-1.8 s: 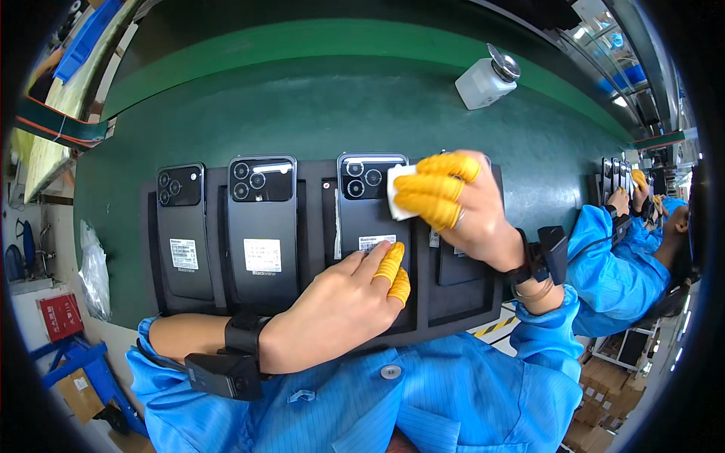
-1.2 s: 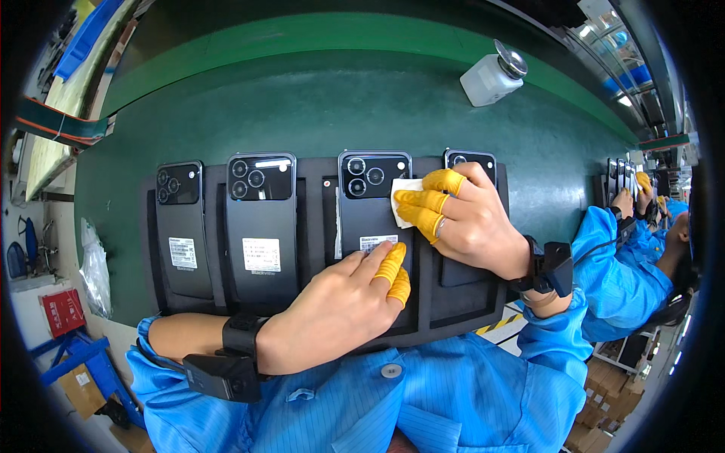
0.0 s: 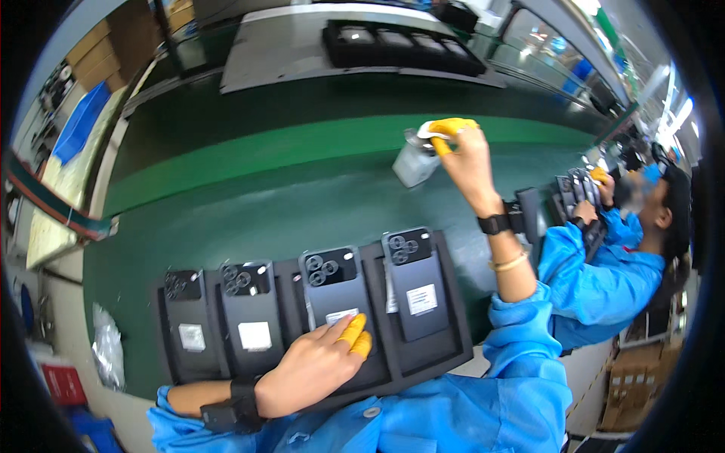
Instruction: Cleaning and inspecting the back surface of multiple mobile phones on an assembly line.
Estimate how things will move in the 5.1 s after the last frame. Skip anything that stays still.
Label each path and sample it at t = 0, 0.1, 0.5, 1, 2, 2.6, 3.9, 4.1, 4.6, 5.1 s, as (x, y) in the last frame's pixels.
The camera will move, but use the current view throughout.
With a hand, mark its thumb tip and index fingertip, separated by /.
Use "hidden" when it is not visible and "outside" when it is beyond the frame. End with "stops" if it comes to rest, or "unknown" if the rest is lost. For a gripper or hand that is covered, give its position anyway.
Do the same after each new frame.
left hand: (354, 357)/(354, 342) (354, 357)/(360, 339) (362, 365)/(364, 344) (358, 388)/(361, 365) (344, 376)/(355, 360) (343, 369)/(354, 357) (344, 368)/(355, 361) (343, 366)/(353, 359) stops
right hand: (437, 137)/(433, 127) (440, 143)/(441, 125) (476, 197)/(478, 167) (479, 252)/(488, 225) (442, 277)/(445, 259) (432, 285)/(432, 269) (449, 288)/(469, 251) (590, 394)/(653, 309) unknown

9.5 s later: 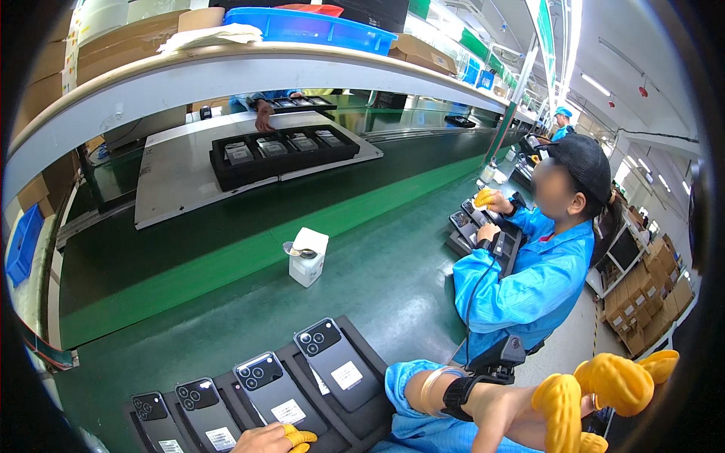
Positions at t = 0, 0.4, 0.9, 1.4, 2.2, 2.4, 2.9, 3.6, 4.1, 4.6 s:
right hand: outside (588, 411)/outside (605, 388)/outside (585, 420)/outside outside/(578, 442) outside/(578, 440) outside/(573, 452) outside outside/(614, 429) unknown

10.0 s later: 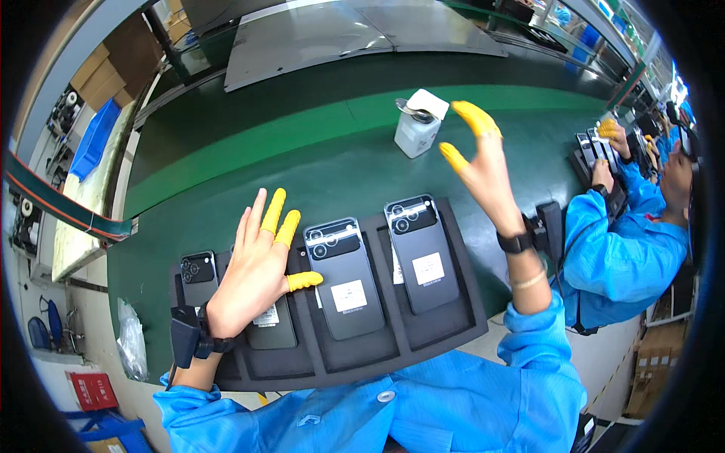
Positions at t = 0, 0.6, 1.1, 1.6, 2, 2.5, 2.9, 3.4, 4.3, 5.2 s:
white cleaning cloth: (428, 104) (429, 104) (428, 99) (420, 133) (369, 197) (357, 226) (342, 262) (352, 233) (353, 214) (349, 240)
left hand: (311, 280)/(293, 218) (299, 315)/(311, 273) (344, 357)/(360, 349) (351, 354)/(368, 347) (357, 358)/(375, 346) (357, 360)/(375, 347) (357, 359)/(371, 350) stops
right hand: (443, 150)/(453, 111) (433, 124)/(434, 115) (433, 119)/(428, 104) (440, 128)/(421, 123) (384, 197)/(377, 179) (388, 246)/(367, 229) (372, 291)/(344, 278) (384, 261)/(358, 242) (378, 226)/(359, 215) (373, 266)/(358, 251)

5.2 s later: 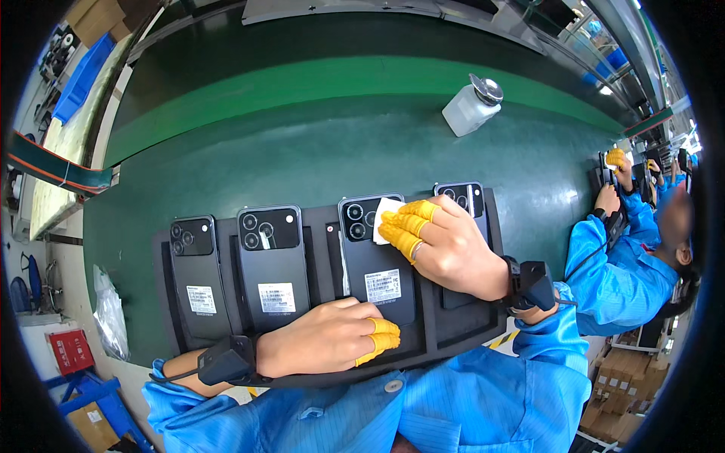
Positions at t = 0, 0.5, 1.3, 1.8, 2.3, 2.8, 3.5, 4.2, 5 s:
white cleaning cloth: (387, 220) (416, 198) (415, 218) (408, 222) (404, 227) (502, 92) stops
dark grey phone with white label: (378, 260) (378, 260) (378, 260) (378, 260) (378, 260) (378, 260) (378, 260) (364, 259) (392, 309)
dark grey phone with white label: (464, 242) (464, 242) (464, 242) (464, 242) (464, 242) (464, 242) (464, 242) (463, 241) (504, 285)
left hand: (370, 351)/(386, 341) (369, 352)/(387, 341) (370, 350)/(389, 339) (368, 350)/(390, 337) (367, 349)/(390, 337) (362, 344)/(384, 336) (361, 335)/(384, 324) (332, 266)/(326, 195) (355, 326)/(358, 277)
right hand: (406, 251)/(394, 232) (435, 219)/(422, 201) (434, 240)/(422, 223) (428, 247)/(415, 230) (422, 251)/(411, 237) (515, 108)/(510, 91) (499, 137)/(512, 99) (461, 239)/(467, 176) (487, 295)/(513, 231)

